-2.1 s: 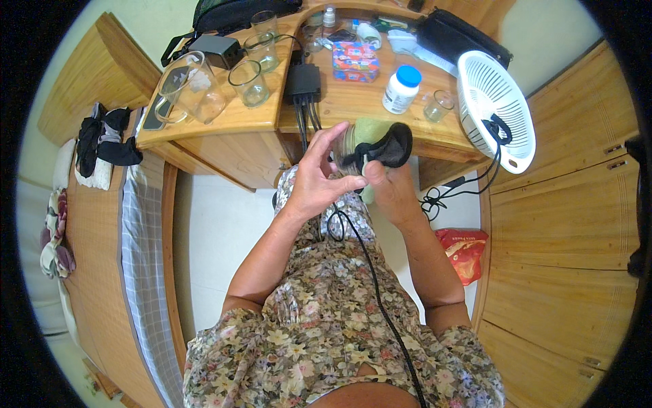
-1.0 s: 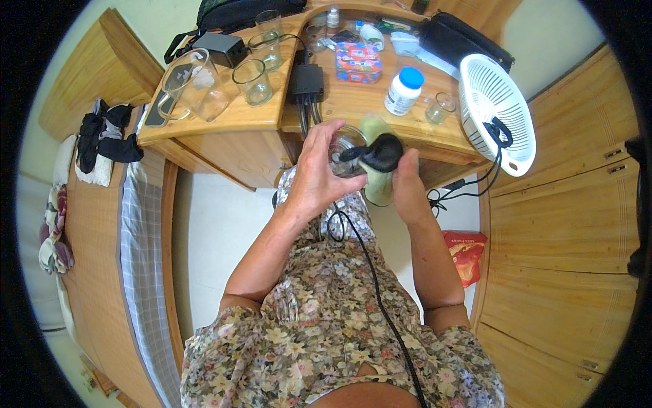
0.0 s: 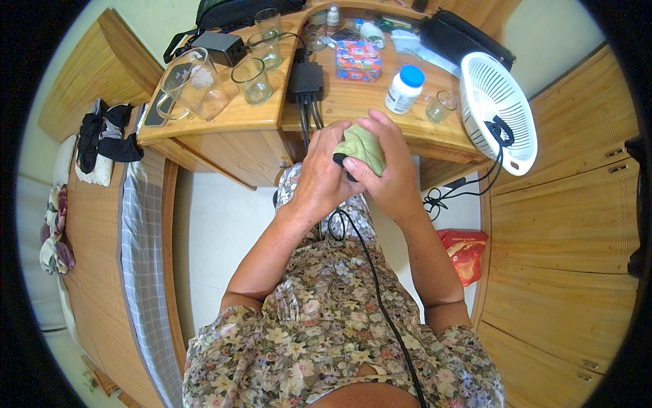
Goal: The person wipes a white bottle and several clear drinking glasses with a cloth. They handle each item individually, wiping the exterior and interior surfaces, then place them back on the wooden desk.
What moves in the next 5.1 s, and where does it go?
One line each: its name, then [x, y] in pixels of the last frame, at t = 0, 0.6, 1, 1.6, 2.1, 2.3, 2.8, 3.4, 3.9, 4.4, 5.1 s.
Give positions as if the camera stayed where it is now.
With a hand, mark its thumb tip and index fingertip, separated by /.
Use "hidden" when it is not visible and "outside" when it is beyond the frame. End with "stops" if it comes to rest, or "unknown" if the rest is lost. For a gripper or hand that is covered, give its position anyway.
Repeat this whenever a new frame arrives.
green cloth with black trim: [362, 151] [362, 153] [377, 162] [379, 179] [369, 175] [370, 173] [360, 180] [360, 178] [368, 179] [365, 174] [366, 173]
small clear glass bowl: [350, 163] [353, 167] [355, 162] [348, 154] [348, 150] [358, 158] [365, 167] [365, 167] [357, 160] [355, 160] [341, 150]
left hand: [361, 176]/[353, 128] [363, 184]/[351, 129] [366, 186]/[350, 132] [377, 184]/[348, 128] [376, 179]/[347, 121] [378, 187]/[359, 126] [378, 207]/[368, 132] [379, 204]/[369, 133] [374, 197]/[362, 127] [373, 196]/[358, 124] [367, 184]/[348, 115]
right hand: [350, 161]/[362, 131] [361, 156]/[365, 138] [368, 148]/[370, 132] [386, 138]/[377, 126] [393, 145]/[366, 135] [379, 153]/[382, 140] [361, 167]/[359, 155] [365, 161]/[358, 150] [372, 183]/[365, 156] [375, 172]/[365, 139] [366, 171]/[377, 137]

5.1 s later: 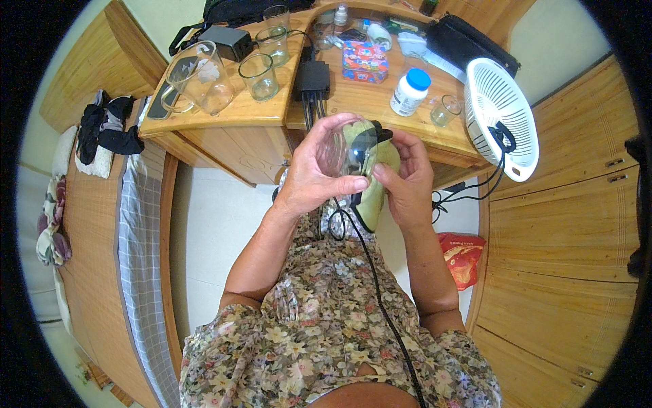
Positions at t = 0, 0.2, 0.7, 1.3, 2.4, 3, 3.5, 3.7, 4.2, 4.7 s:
green cloth with black trim: [370, 173] [364, 172] [368, 173] [381, 172] [379, 175] [392, 169] [391, 167] [399, 169] [409, 177] [415, 195]
small clear glass bowl: [346, 149] [355, 153] [362, 157] [366, 150] [368, 152] [359, 149] [359, 148] [371, 158] [362, 113] [355, 99]
left hand: [372, 185]/[355, 115] [377, 188]/[360, 119] [379, 199]/[365, 121] [363, 162]/[365, 126] [373, 180]/[370, 124] [381, 180]/[357, 124] [380, 177]/[351, 123] [370, 170]/[366, 132] [364, 138]/[369, 125] [355, 113]/[366, 109]
right hand: [370, 171]/[382, 138] [359, 173]/[369, 147] [371, 184]/[369, 143] [361, 186]/[377, 158] [372, 176]/[377, 154] [393, 152]/[395, 136] [391, 147]/[394, 129] [412, 138]/[407, 127] [424, 150]/[423, 141] [429, 172]/[428, 160]

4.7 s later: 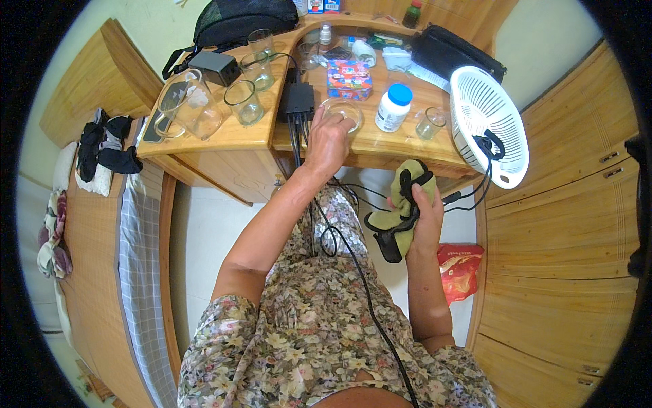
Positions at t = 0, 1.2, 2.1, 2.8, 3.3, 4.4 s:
green cloth with black trim: [403, 209] [399, 214] [367, 204] [361, 190] [344, 167] [333, 167]
clear drinking glass: [244, 102] [244, 102] [334, 165] [333, 161] [328, 171] hidden
left hand: [342, 132]/[352, 127] [294, 120]/[275, 103] [349, 178]/[336, 165] [343, 169]/[329, 135] [313, 151]/[343, 150] [316, 154]/[337, 154]
right hand: [416, 186]/[414, 174] [413, 189]/[411, 178] [391, 178]/[371, 167] [359, 191]/[368, 162] [348, 187]/[349, 160] [335, 189]/[326, 167]

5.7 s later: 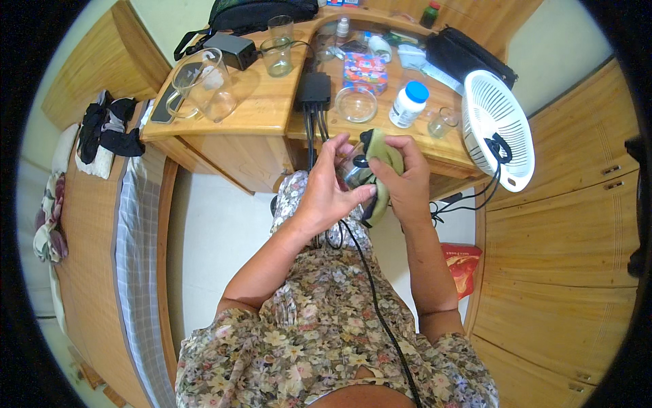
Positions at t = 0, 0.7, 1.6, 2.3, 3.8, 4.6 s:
green cloth with black trim: [378, 171] [386, 171] [391, 172] [390, 172] [341, 169] [363, 177]
clear drinking glass: [354, 169] [362, 166] [366, 159] [364, 162] [345, 148] [341, 158]
left hand: [371, 183]/[347, 136] [355, 164]/[366, 160] [373, 179]/[360, 137] [366, 179]/[364, 152] [319, 134]/[348, 142] [324, 135]/[342, 141]
right hand: [370, 163]/[381, 145] [380, 165]/[392, 146] [384, 162]/[398, 148] [387, 164]/[400, 151] [342, 189]/[336, 170] [362, 168]/[359, 148]

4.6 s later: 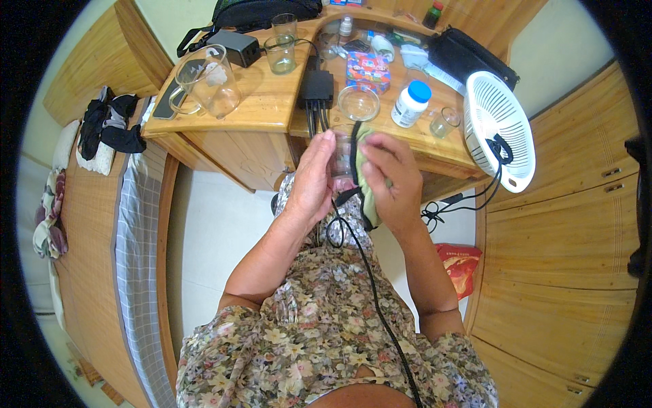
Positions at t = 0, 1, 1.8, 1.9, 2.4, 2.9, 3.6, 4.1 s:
green cloth with black trim: [365, 175] [349, 180] [345, 181] [347, 181] [383, 203] [381, 209] [384, 212] [391, 214]
clear drinking glass: [343, 156] [331, 148] [331, 147] [333, 149] [275, 94] [266, 84] stops
left hand: [326, 133]/[344, 139] [324, 131]/[336, 133] [316, 130]/[331, 137] [320, 132]/[334, 136] [296, 92]/[260, 77] [285, 82]/[246, 69] [293, 59]/[268, 35] [302, 43]/[277, 32]
right hand: [365, 166]/[362, 147] [350, 177]/[347, 159] [348, 181]/[341, 161] [350, 181]/[344, 164] [409, 160]/[393, 146] [407, 171]/[391, 157] [410, 177]/[397, 161] [415, 180]/[405, 164]

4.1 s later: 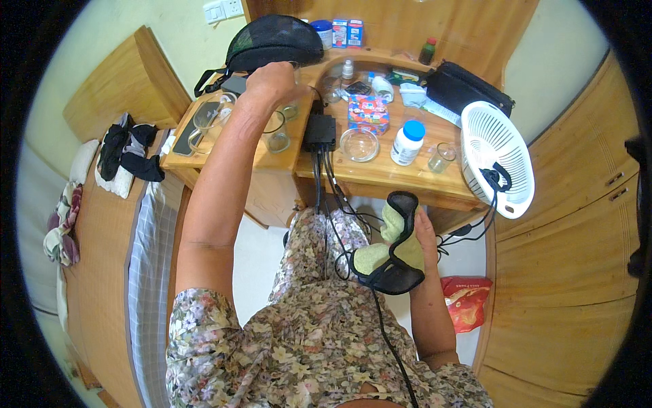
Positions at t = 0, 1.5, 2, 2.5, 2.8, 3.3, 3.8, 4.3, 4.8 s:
green cloth with black trim: [391, 248] [378, 224] [385, 231] [382, 226] [383, 227] [388, 221] [379, 229] [381, 237] [380, 241]
clear drinking glass: [286, 102] [371, 193] [372, 204] [368, 197] [371, 201] [368, 209] [364, 192] [362, 197] [367, 200]
left hand: [306, 90]/[284, 79] [372, 207]/[371, 168] [389, 219]/[379, 174] [378, 211]/[367, 173] [367, 211]/[375, 177] [376, 236]/[366, 194] [373, 210]/[351, 172] [368, 218]/[357, 176] [364, 217]/[360, 183]
right hand: [413, 215]/[404, 200] [394, 189]/[383, 172] [406, 185]/[383, 182] [414, 184]/[394, 179] [380, 202]/[380, 188] [380, 202]/[387, 192] [376, 206]/[380, 195] [379, 218]/[371, 198] [373, 223]/[372, 204]

